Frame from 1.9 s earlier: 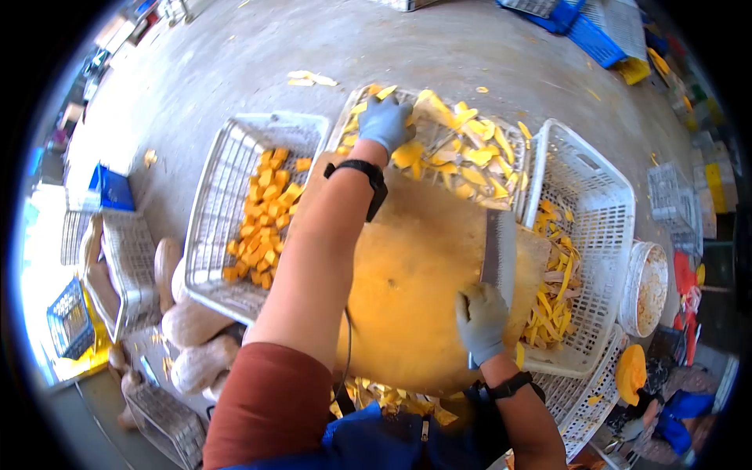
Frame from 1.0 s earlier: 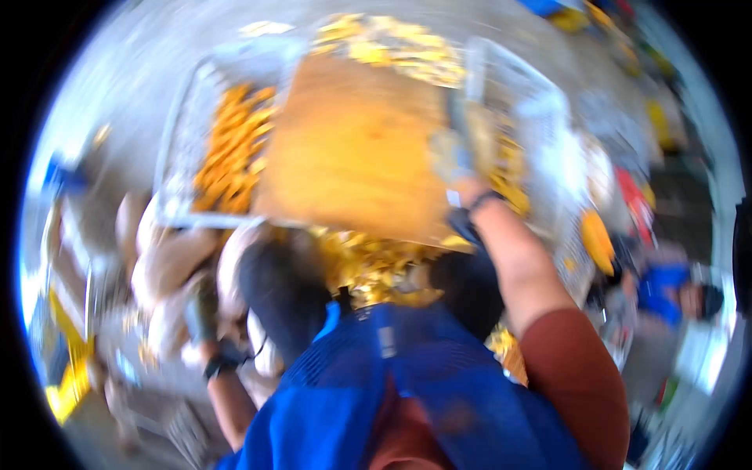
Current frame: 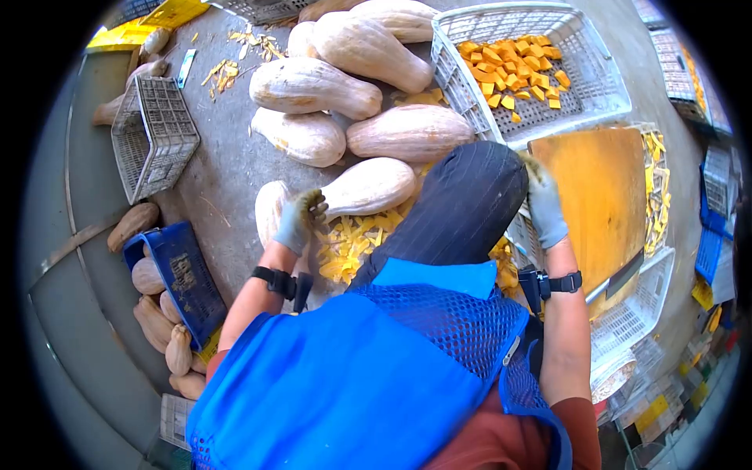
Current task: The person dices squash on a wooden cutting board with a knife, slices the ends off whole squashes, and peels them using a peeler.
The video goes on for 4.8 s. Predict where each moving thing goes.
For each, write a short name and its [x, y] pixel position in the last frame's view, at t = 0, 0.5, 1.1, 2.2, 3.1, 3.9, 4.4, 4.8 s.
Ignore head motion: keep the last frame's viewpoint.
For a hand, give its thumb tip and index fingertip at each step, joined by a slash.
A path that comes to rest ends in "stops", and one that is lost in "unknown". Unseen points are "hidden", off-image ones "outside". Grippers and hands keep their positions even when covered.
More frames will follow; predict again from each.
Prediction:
large pale-skinned squash: [411, 133] [412, 142] [403, 150] [395, 84] [578, 247] [587, 240] [586, 242] [585, 251]
broad steel knife: [619, 278] [619, 278] [619, 278] [619, 278] [622, 281] [596, 341] [596, 325] [598, 303]
left hand: [313, 187]/[320, 186] [362, 128]/[352, 145] [354, 117]/[369, 118] [257, 66]/[291, 44] [590, 310]/[636, 299] [599, 314]/[636, 305] [599, 318]/[635, 308] [594, 322]/[630, 322]
right hand: [520, 168]/[508, 160] [463, 141]/[465, 146] [465, 147]/[469, 144] [561, 114]/[540, 95] [607, 304]/[608, 304] [571, 375]/[582, 369] [563, 364]/[569, 357] [584, 330]/[586, 326]

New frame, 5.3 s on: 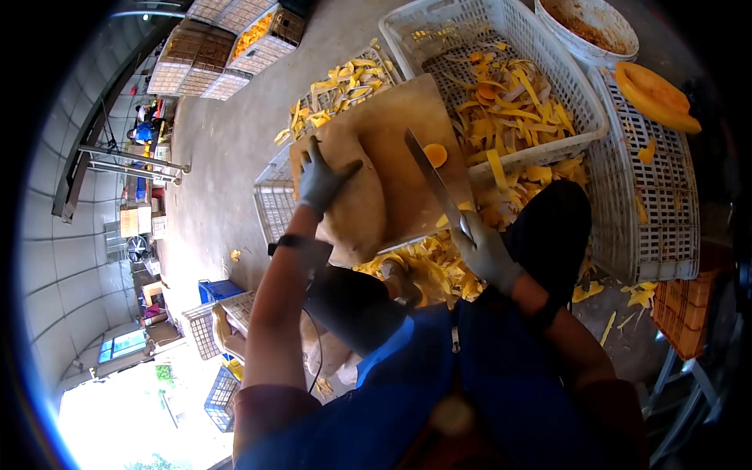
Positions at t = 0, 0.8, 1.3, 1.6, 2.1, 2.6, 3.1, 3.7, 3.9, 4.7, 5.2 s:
large pale-skinned squash: [350, 194] [369, 182] [369, 180] [370, 181] [373, 189] [361, 193] [352, 196] [358, 189] [347, 194] [353, 192] [356, 197]
broad steel knife: [435, 182] [425, 155] [406, 147] [395, 137] [404, 150] [407, 159] [418, 118] hidden hidden hidden [400, 107]
metal Y-shaped peeler: hidden hidden hidden hidden hidden hidden hidden hidden hidden [362, 132] [346, 145]
larger round squash end slice: hidden hidden hidden hidden hidden [425, 142] [514, 113] stops
left hand: [359, 169]/[324, 144] [387, 180]/[363, 141] [385, 178]/[363, 144] [385, 177]/[363, 144] [389, 187]/[369, 143] [392, 197]/[376, 149] [342, 148]/[312, 135] [316, 152]/[305, 148] [313, 153]/[293, 149] [308, 153]/[302, 153] [307, 144]/[302, 144]
right hand: [453, 233]/[459, 222] [440, 197]/[443, 182] [426, 179]/[431, 172] [415, 174]/[419, 166] [418, 182]/[428, 175] [427, 190]/[436, 178] [445, 158]/[447, 127] [375, 106]/[371, 94] [351, 102]/[345, 91] [356, 118]/[353, 117] [354, 155]/[354, 151]

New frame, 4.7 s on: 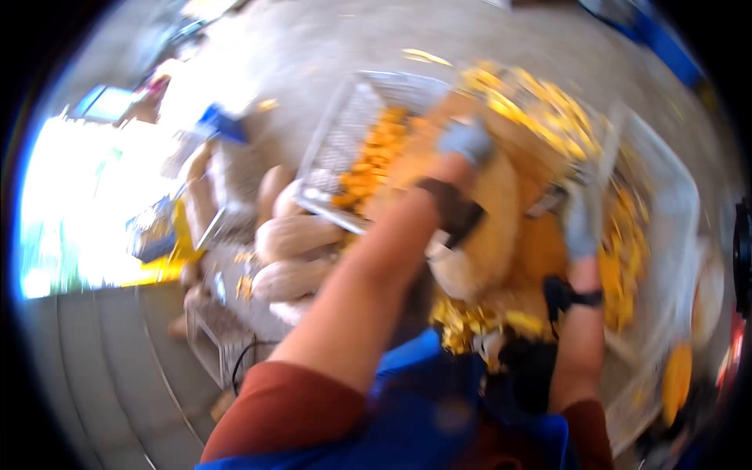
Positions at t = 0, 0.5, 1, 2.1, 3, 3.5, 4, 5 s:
large pale-skinned squash: [479, 217] [472, 218] [468, 218] [467, 214] [472, 216] [471, 227] [478, 237] [482, 234]
metal Y-shaped peeler: [552, 197] [530, 187] [513, 225] [539, 271] [530, 254] [503, 180] [508, 194] [491, 326]
left hand: [484, 138]/[473, 125] [490, 129]/[477, 115] [488, 125]/[478, 115] [490, 126]/[479, 117] [493, 126]/[487, 123] [501, 132]/[497, 132] [510, 145]/[501, 139] [514, 150]/[501, 145]
right hand: [564, 184]/[561, 177] [529, 208]/[527, 198] [519, 263]/[521, 237] [526, 302]/[534, 279] [526, 288]/[534, 262] [511, 208]/[513, 189] [513, 221]/[517, 204] [502, 340]/[513, 317]

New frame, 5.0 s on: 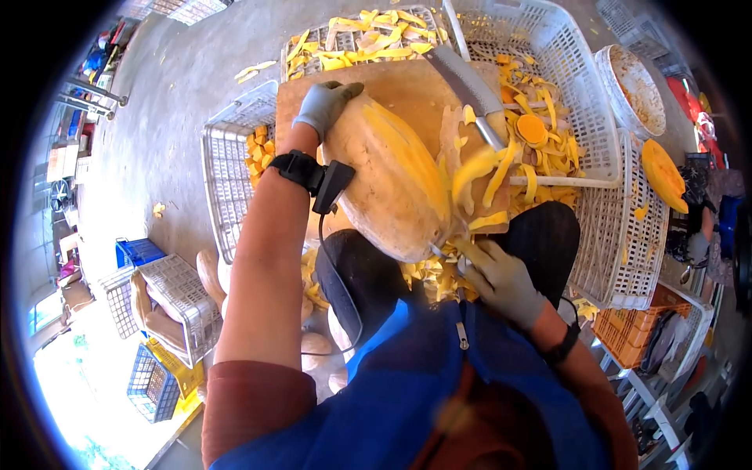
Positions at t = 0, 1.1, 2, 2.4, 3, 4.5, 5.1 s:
large pale-skinned squash: [388, 176] [390, 178] [388, 175] [390, 174] [388, 174] [398, 189] [392, 182]
metal Y-shaped peeler: [449, 248] [365, 128] [479, 267] [387, 129] [447, 245] [455, 239] [482, 307]
left hand: [360, 86]/[349, 91] [358, 98]/[348, 88] [355, 90]/[349, 88] [353, 88]/[340, 89] [348, 89]/[340, 90] [407, 140]/[396, 120] [395, 133]/[387, 116]
right hand: [470, 252]/[462, 225] [387, 144]/[382, 130] [480, 286]/[477, 261] [412, 154]/[402, 126] [469, 271]/[461, 241] [464, 275]/[463, 248] [485, 307]/[485, 282]

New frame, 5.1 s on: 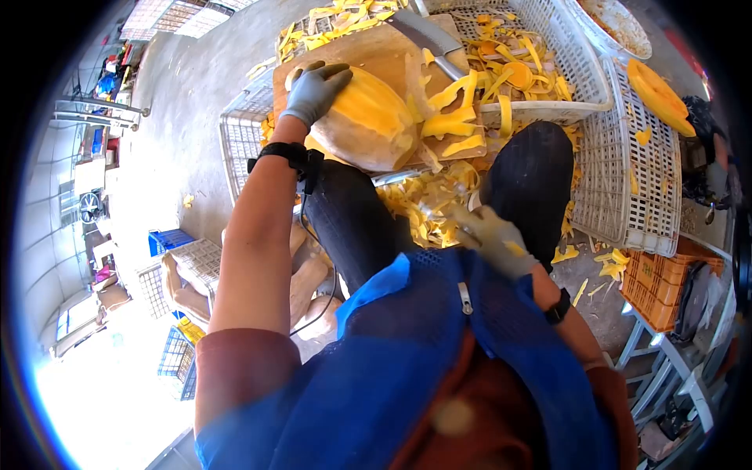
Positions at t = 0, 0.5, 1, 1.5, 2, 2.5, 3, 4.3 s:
large pale-skinned squash: [356, 117] [360, 114] [358, 114] [358, 116] [350, 123] [327, 138] [339, 135] [337, 134]
metal Y-shaped peeler: [452, 220] [441, 174] [430, 127] [419, 129] [407, 116] [335, 75] [392, 180] [401, 121]
left hand: [347, 75]/[344, 66] [348, 69]/[343, 63] [346, 72]/[343, 65] [342, 72]/[340, 67] [316, 100]/[316, 84] [292, 80]/[288, 75] [299, 77]/[295, 69] [297, 82]/[284, 79]
right hand: [456, 221]/[450, 192] [448, 195]/[444, 164] [443, 159]/[441, 130] [432, 167]/[433, 144] [415, 145]/[413, 129] [345, 84]/[347, 83] [408, 197]/[392, 172] [407, 143]/[402, 132]

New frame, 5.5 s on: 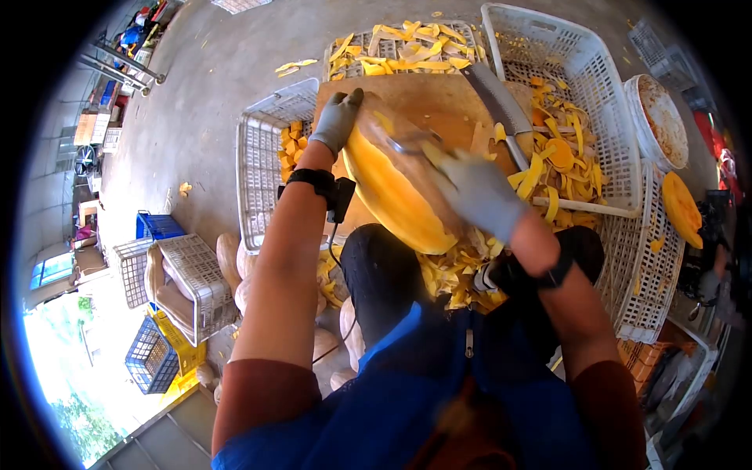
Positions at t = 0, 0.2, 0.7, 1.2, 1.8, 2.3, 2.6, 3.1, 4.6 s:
large pale-skinned squash: [399, 176] [403, 173] [407, 172] [410, 170] [414, 175] [411, 168] [416, 173] [409, 170] [392, 189]
metal Y-shaped peeler: [414, 145] [466, 230] [380, 113] [463, 282] [364, 119] [476, 284] [393, 159] [486, 277] [414, 121]
left hand: [361, 94]/[355, 96] [365, 87]/[362, 94] [366, 85]/[366, 88] [365, 86]/[360, 89] [370, 90]/[371, 91] [364, 88]/[360, 94] [372, 88]/[366, 92] [354, 86]/[357, 94] [379, 98]/[373, 96]
right hand: [436, 173]/[431, 154] [480, 273]/[474, 244] [397, 120]/[393, 109] [485, 302]/[478, 277] [378, 130]/[389, 126] [498, 305]/[492, 279] [434, 188]/[421, 165] [500, 296]/[498, 274] [423, 135]/[423, 135]

